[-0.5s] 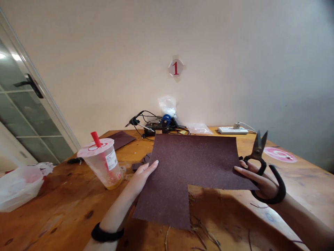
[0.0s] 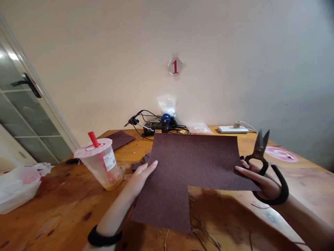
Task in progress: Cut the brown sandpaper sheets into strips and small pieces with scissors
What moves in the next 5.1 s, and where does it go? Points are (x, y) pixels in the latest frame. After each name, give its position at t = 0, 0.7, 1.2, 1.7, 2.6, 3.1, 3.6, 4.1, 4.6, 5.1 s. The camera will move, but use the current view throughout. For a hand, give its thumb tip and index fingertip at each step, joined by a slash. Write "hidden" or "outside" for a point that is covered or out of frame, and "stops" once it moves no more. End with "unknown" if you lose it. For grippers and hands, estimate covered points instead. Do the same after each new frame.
right hand: (247, 173)/(237, 169) (241, 170)/(238, 169) (243, 169)/(238, 168) (246, 174)/(235, 169) (242, 173)/(235, 168) (244, 175)/(233, 169) (244, 174)/(234, 169) (244, 174)/(234, 168) (246, 172)/(235, 171) (244, 171)/(238, 168)

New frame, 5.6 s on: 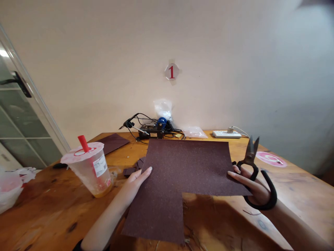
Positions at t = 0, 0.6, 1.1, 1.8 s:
left hand: (154, 167)/(158, 171) (154, 166)/(158, 171) (154, 166)/(157, 172) (134, 157)/(136, 156)

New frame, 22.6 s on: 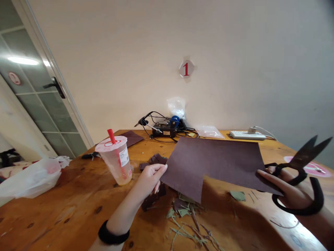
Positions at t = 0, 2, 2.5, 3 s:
L-shaped brown sandpaper sheet: (207, 163) (209, 157) (207, 160) (188, 140)
black-handled scissors: (294, 167) (308, 169) (306, 168) (295, 167)
left hand: (169, 165)/(170, 171) (170, 163)/(168, 185) (176, 171)/(168, 185) (172, 164)/(165, 179)
right hand: (271, 174)/(260, 174) (282, 180)/(264, 169) (268, 171)/(265, 169) (268, 167)/(273, 177)

